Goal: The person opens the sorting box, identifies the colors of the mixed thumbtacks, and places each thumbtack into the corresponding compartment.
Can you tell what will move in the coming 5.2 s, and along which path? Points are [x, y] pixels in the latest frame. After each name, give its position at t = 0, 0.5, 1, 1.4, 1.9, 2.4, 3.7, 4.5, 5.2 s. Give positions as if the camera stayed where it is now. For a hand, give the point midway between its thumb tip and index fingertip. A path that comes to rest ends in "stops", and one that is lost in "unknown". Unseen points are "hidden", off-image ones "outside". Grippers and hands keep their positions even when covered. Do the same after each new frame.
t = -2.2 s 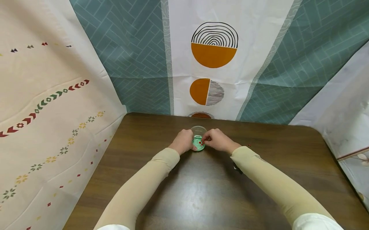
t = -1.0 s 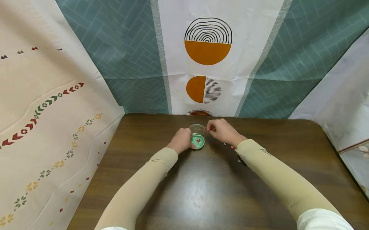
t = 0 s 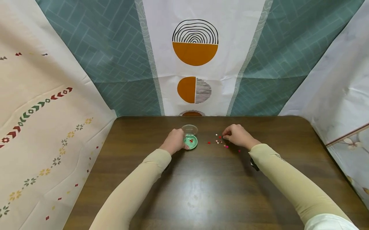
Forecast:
red thumbtack: [220, 137] [220, 137] [220, 137] [220, 137] [220, 137] [220, 137] [220, 137] [219, 137] [212, 132]
right hand: [222, 138] [219, 143] [219, 143] [219, 144] [221, 140] [221, 137] [221, 134] [218, 137] [211, 133]

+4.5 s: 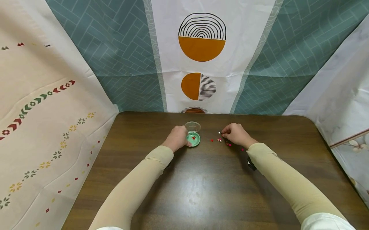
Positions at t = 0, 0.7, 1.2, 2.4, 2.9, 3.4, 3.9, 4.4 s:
red thumbtack: [223, 135] [215, 130] [195, 135] [193, 138] stops
right hand: [221, 135] [214, 131] [194, 137] [198, 133] [214, 134] [210, 142] [210, 142] [209, 138]

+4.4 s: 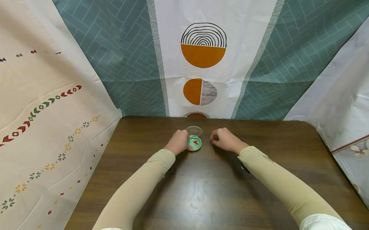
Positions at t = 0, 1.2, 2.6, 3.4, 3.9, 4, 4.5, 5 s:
red thumbtack: [211, 141] [201, 134] [195, 141] stops
right hand: [210, 142] [201, 134] [194, 143] [233, 121] [246, 133] [248, 135] [235, 146] [233, 142]

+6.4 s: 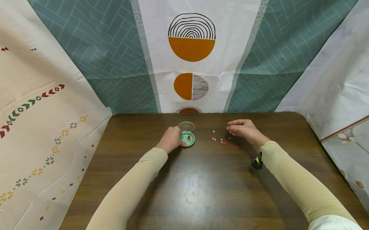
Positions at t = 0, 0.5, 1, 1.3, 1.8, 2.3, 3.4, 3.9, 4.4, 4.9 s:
red thumbtack: [227, 127] [225, 121] [224, 121] [219, 121] [211, 122] [197, 132] [189, 137] stops
right hand: [227, 127] [225, 122] [223, 122] [219, 122] [209, 123] [195, 132] [187, 136] [192, 134] [243, 129] [239, 136]

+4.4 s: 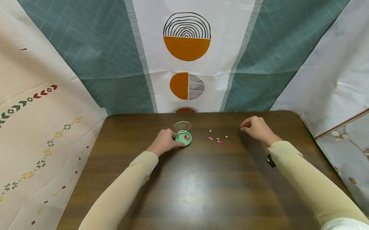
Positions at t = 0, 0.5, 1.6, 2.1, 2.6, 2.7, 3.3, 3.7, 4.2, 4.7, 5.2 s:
red thumbtack: [235, 135] [235, 134] [233, 136] [231, 134] [232, 133] [232, 131] [216, 124] [202, 127] [184, 137] hidden hidden
right hand: [239, 128] [235, 135] [232, 135] [231, 134] [231, 134] [231, 132] [214, 125] [200, 127] [183, 138] [177, 138] [178, 137]

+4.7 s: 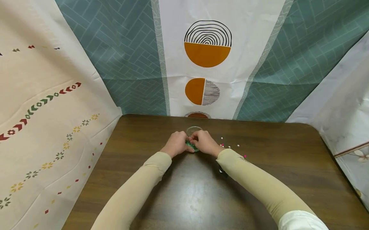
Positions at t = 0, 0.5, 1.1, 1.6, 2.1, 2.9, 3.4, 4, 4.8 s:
pink thumbtack: [244, 156] [244, 156] [244, 156] [244, 156] [244, 156] [245, 156] [243, 154] [243, 156] [231, 143]
right hand: [189, 143] [190, 141] [190, 143] [201, 135] [235, 142] [243, 157] [243, 157] [242, 157] [229, 144]

